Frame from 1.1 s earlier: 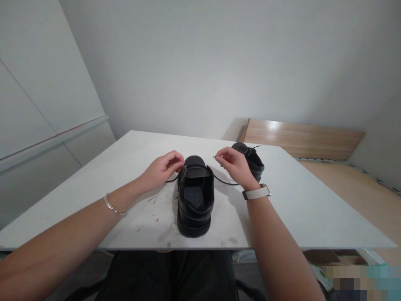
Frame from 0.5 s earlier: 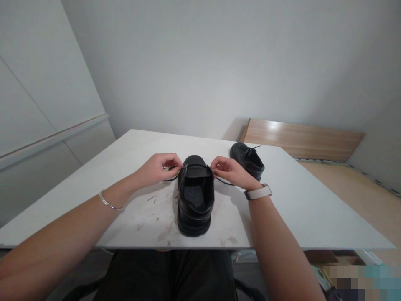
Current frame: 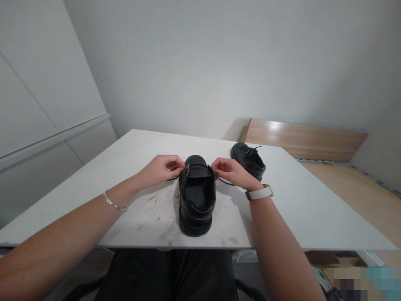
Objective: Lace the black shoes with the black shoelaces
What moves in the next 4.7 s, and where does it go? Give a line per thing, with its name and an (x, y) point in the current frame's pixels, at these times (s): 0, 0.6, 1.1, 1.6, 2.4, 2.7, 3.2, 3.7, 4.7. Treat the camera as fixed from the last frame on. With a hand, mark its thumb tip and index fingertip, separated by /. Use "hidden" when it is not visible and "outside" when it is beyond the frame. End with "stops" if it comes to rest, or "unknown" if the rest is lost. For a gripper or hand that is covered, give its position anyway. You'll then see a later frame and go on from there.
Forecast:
left hand: (185, 171)/(183, 171) (186, 169)/(188, 168) (185, 167)/(190, 165) (186, 168)/(189, 166) (185, 169)/(193, 167) (186, 168)/(192, 164) (183, 167)/(182, 168) (185, 168)/(185, 169) (195, 168)/(191, 171)

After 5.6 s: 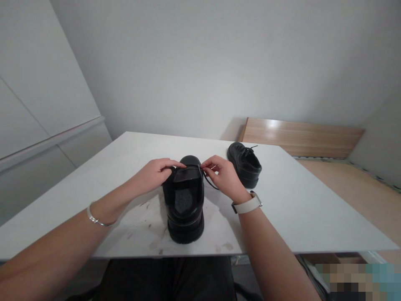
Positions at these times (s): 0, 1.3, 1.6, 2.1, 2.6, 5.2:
black leather shoe: (184, 201) (185, 210) (185, 210) (185, 210) (185, 212) hidden
black shoelace: (200, 168) (190, 160) (174, 174) (167, 179) (163, 183) (84, 27)
left hand: (169, 171)/(185, 169) (189, 159)/(192, 161) (187, 154)/(185, 153) (174, 146)/(176, 145) (183, 170)/(170, 178) unknown
right hand: (205, 168)/(201, 169) (193, 157)/(192, 158) (183, 159)/(186, 155) (187, 161)/(184, 160) (181, 169)/(174, 170) unknown

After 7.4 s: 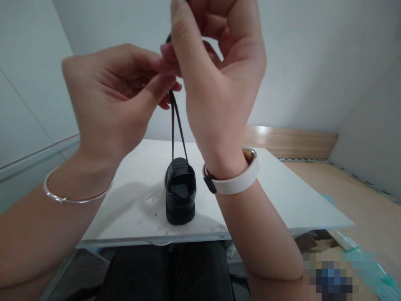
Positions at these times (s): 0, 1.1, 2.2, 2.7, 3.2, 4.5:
black shoelace: (175, 117) (180, 165) (181, 166) (180, 166) (180, 165) (178, 151)
left hand: (175, 73)/(179, 72) (149, 141)/(151, 147) (169, 169)/(170, 172) (169, 168)/(172, 167) (172, 171)/(179, 164) (165, 93)/(159, 94)

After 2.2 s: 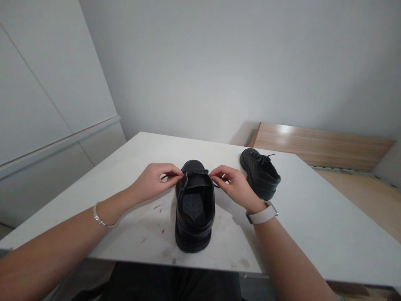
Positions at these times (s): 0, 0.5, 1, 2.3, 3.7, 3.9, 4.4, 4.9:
black shoelace: (195, 173) (195, 173) (196, 173) (202, 178) (198, 159) (201, 168) (196, 176) (195, 174)
left hand: (182, 177)/(183, 179) (182, 176)/(186, 174) (186, 182)/(194, 172) (187, 67)/(176, 69) (207, 130)/(212, 118) (203, 115)/(199, 109) (148, 141)/(147, 139) (171, 172)/(172, 174)
right hand: (211, 177)/(209, 178) (211, 177)/(206, 176) (211, 180)/(202, 173) (258, 79)/(230, 82) (215, 131)/(207, 124) (237, 121)/(236, 123) (268, 159)/(271, 164) (227, 175)/(226, 176)

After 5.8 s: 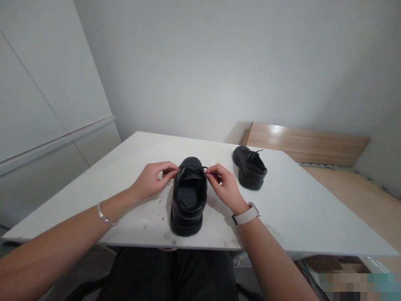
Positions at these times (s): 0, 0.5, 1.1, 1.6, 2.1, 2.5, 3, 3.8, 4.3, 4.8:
black shoelace: (192, 169) (192, 169) (192, 169) (192, 169) (190, 169) (191, 171) (192, 173) (193, 170) (194, 167) (195, 161)
left hand: (178, 172)/(180, 173) (178, 172)/(182, 173) (177, 175)/(184, 175) (180, 177)/(180, 177) (174, 173)/(176, 178) (176, 174)/(177, 178) (183, 173)/(185, 177) (192, 129)/(189, 131) (203, 140)/(196, 137) (196, 149)/(193, 142)
right hand: (207, 174)/(206, 175) (206, 175)/(206, 176) (207, 176)/(206, 176) (209, 175)/(205, 175) (208, 174)/(205, 170) (207, 176)/(204, 177) (201, 182)/(195, 175) (212, 133)/(209, 136) (197, 138)/(194, 141) (194, 142)/(194, 133)

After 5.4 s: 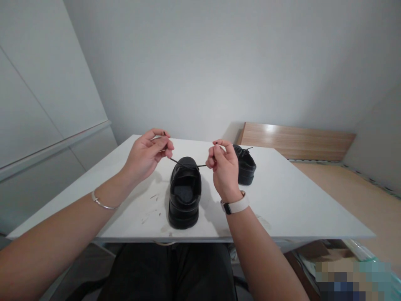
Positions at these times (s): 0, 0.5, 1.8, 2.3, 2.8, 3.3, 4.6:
left hand: (172, 139)/(168, 138) (163, 158)/(163, 158) (173, 180)/(178, 182) (171, 176)/(176, 178) (176, 174)/(179, 177) (171, 177)/(179, 179) (176, 172)/(179, 174)
right hand: (214, 144)/(216, 145) (220, 158)/(219, 158) (201, 179)/(198, 180) (205, 175)/(201, 177) (204, 175)/(201, 176) (205, 177)/(202, 179) (202, 172)/(199, 173)

